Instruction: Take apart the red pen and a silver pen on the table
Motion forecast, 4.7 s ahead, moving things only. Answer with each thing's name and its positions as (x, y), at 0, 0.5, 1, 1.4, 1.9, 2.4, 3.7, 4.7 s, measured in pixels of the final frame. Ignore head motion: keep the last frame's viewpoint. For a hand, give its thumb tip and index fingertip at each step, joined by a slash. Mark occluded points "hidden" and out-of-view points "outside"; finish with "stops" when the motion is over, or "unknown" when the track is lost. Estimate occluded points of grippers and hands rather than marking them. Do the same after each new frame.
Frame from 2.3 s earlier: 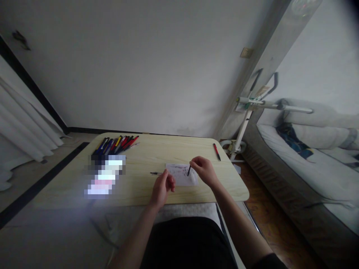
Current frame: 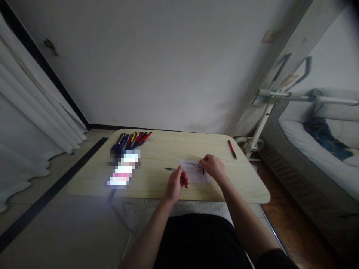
left hand: (182, 167)/(186, 178) (181, 167)/(186, 178) (181, 167)/(186, 178) (181, 167)/(186, 178) (181, 168)/(186, 179) (182, 167)/(186, 179) (183, 168)/(187, 179) (188, 170)/(187, 186)
right hand: (202, 161)/(204, 164) (203, 161)/(204, 163) (203, 161)/(204, 164) (205, 160)/(205, 163) (210, 161)/(208, 164) (210, 162)/(208, 165) (211, 164)/(208, 167) (194, 178)/(191, 177)

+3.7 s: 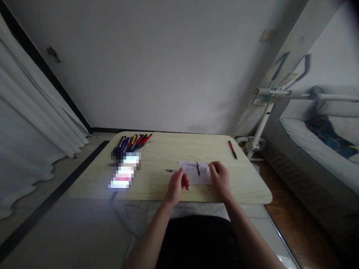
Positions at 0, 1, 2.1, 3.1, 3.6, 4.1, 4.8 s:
clear silver pen barrel: (174, 171) (180, 173) (185, 172) stops
left hand: (183, 169)/(187, 181) (188, 172)/(188, 187) (191, 173)/(188, 171) (187, 171)/(173, 160) (188, 171)/(181, 163) (187, 170)/(179, 164) (190, 172)/(187, 167)
right hand: (211, 165)/(209, 168) (194, 179)/(192, 178) (197, 177)/(196, 177) (198, 176)/(198, 174) stops

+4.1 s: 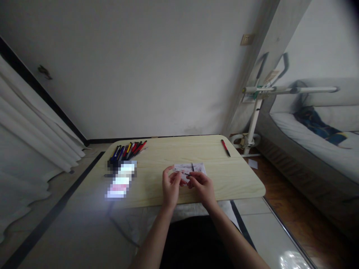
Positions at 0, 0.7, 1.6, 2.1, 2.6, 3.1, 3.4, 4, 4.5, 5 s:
left hand: (181, 173)/(173, 167) (183, 174)/(181, 170) (180, 173)/(178, 171) (183, 175)/(180, 172) (185, 176)/(180, 172) (188, 177)/(181, 171) (187, 177)/(180, 171) (185, 175)/(181, 174) (183, 174)/(182, 173) (181, 173)/(180, 173)

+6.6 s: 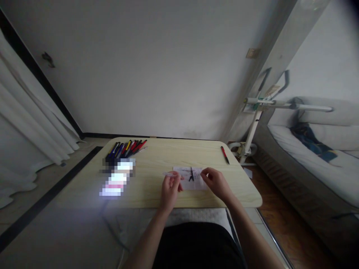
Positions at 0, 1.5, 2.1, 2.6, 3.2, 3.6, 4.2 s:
clear silver pen barrel: (172, 175) (174, 175) (178, 177) (179, 180) stops
left hand: (180, 176)/(178, 175) (183, 177)/(180, 176) (186, 180)/(181, 176) (185, 179)/(184, 179) stops
right hand: (203, 175)/(202, 177) (192, 208)/(192, 197) (190, 185)/(187, 182) (191, 186)/(189, 186) (191, 185)/(190, 185) (192, 185)/(190, 187) (189, 187)/(188, 187)

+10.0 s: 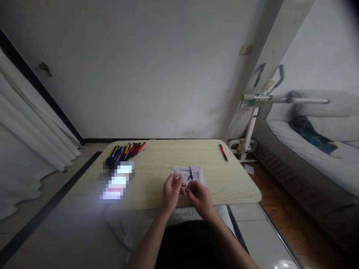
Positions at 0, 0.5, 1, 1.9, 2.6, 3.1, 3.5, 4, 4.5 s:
right hand: (188, 191)/(188, 190) (197, 175)/(197, 174) (191, 174)/(190, 173) (189, 175)/(189, 174) (194, 179)/(190, 175) (190, 180)/(186, 177) stops

